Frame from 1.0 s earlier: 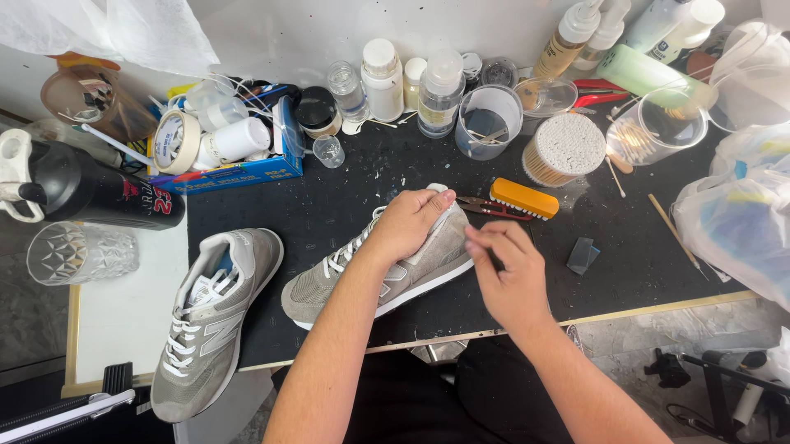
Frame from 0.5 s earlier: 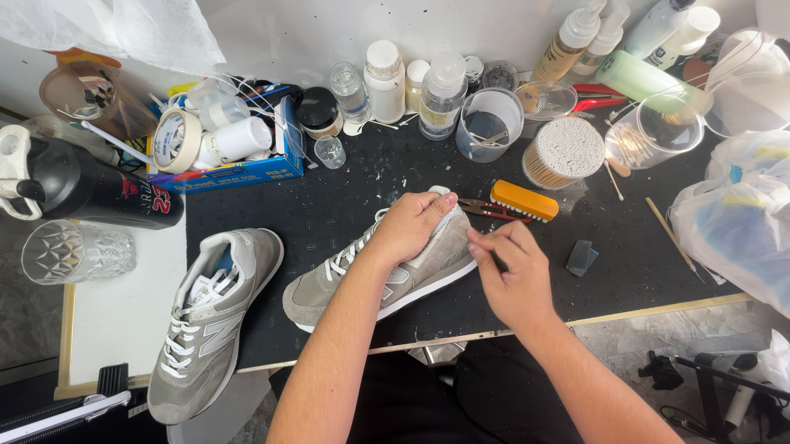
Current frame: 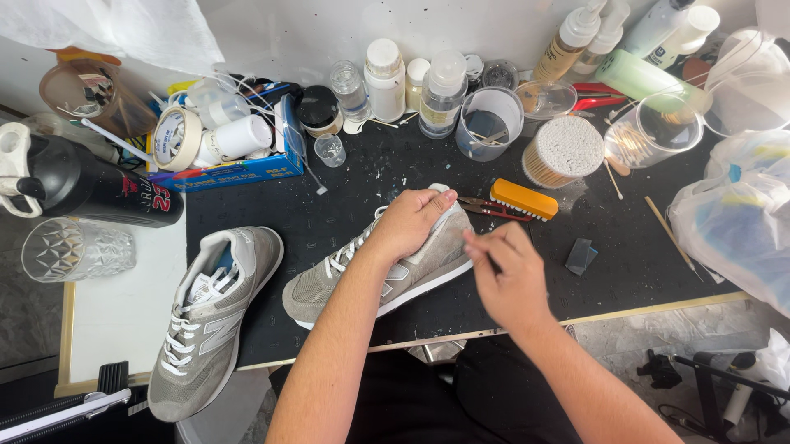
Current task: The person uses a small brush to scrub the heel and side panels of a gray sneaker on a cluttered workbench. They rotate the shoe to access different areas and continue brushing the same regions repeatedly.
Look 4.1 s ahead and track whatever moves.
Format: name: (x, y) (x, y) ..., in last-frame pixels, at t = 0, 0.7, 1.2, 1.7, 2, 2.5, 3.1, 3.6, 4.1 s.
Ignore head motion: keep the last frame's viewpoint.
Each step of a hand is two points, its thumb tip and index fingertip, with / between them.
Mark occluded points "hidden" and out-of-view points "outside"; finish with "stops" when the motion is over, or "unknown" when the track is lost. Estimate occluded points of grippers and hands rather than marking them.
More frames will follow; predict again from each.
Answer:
gray suede sneaker: (388, 264) (387, 260) (387, 263) (387, 262) (386, 261) (385, 258) (381, 253) stops
small gray scrubbing tool: (463, 236) (454, 239) (460, 234) (461, 232) (453, 238) (496, 219) (458, 230) (428, 240) (426, 240)
left hand: (456, 194)/(449, 214) (454, 193)/(449, 211) (452, 193)/(447, 212) (453, 192)/(449, 213) (453, 193)/(451, 208) (456, 222)/(444, 220) (416, 236)/(418, 207) (409, 228)/(418, 206) (408, 227)/(418, 205)
right hand: (468, 250)/(466, 238) (462, 254)/(458, 243) (465, 252)/(462, 243) (466, 247)/(464, 234) (466, 245)/(465, 236) (504, 234)/(504, 218) (465, 245)/(464, 225) (438, 252)/(436, 238) (431, 256)/(428, 243)

